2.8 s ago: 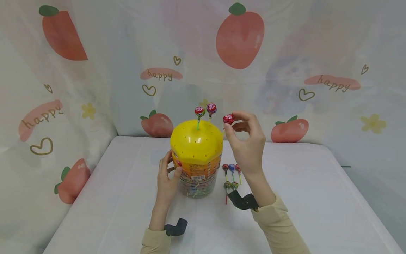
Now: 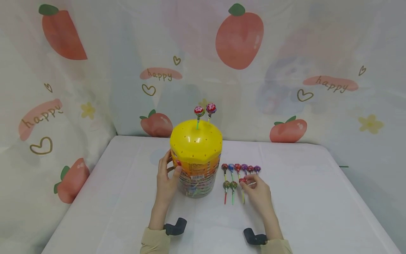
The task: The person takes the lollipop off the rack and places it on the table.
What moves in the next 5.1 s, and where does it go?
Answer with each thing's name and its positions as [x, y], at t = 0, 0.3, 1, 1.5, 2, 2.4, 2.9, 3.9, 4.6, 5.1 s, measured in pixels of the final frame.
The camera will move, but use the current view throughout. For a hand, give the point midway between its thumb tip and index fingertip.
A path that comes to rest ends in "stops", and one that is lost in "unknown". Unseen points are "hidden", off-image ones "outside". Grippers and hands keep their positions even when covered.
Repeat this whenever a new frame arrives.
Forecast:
right hand: [250, 180] [249, 182] [248, 184] [251, 182] [254, 177] [254, 172] [250, 163] [232, 127] [222, 111] [217, 109]

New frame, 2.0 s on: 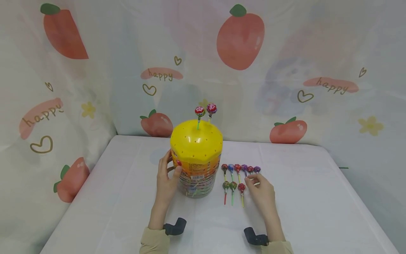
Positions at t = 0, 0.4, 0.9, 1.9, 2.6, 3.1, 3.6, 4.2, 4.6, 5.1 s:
purple lollipop with yellow stick: [212, 109] [212, 109] [212, 109] [212, 109] [212, 109] [211, 109] [214, 106] [225, 116] [235, 130] [243, 153]
right hand: [254, 177] [254, 173] [251, 164] [233, 128] [222, 111] [218, 109] [221, 106] [232, 116] [242, 130] [250, 152]

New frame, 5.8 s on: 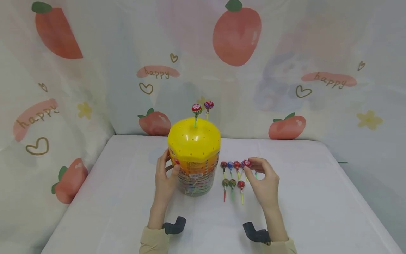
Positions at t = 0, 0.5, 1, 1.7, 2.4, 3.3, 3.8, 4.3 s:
purple lollipop with yellow stick: [246, 164] [246, 173] [250, 180] [248, 185] stops
right hand: [254, 163] [253, 172] [257, 179] [256, 183] [258, 180] [256, 165] [251, 146] [234, 126]

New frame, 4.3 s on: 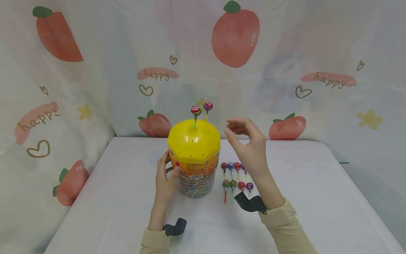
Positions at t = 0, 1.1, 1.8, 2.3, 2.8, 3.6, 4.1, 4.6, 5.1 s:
green and red lollipop with green stick: [196, 111] [196, 110] [200, 104] [213, 111] [230, 127] [246, 152] [246, 160] [249, 163] [257, 173]
right hand: [234, 127] [204, 111] [207, 105] [221, 111] [238, 127] [254, 151] [253, 159] [256, 162] [264, 171]

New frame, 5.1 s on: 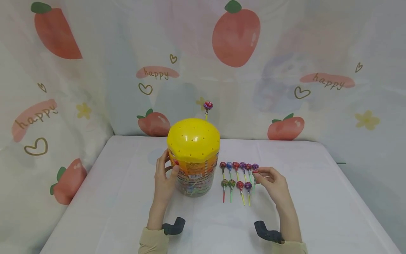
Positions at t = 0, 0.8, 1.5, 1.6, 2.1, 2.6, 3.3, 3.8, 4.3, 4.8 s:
green and red lollipop with green stick: [256, 173] [256, 184] [255, 186] [255, 186] [254, 186] [253, 190] stops
right hand: [263, 170] [263, 183] [262, 184] [262, 184] [264, 184] [267, 176] [258, 162] [248, 142] [236, 127] [226, 114]

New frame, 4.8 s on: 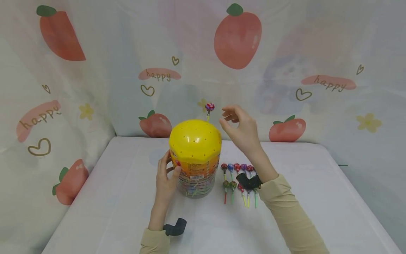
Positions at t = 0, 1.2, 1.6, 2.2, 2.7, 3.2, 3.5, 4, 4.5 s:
purple lollipop with yellow stick: [210, 107] [210, 106] [211, 103] [221, 107] [232, 126] [241, 146] [243, 156] [242, 164] [248, 171]
right hand: [228, 115] [217, 107] [218, 104] [228, 108] [240, 126] [248, 147] [250, 156] [250, 163] [254, 169]

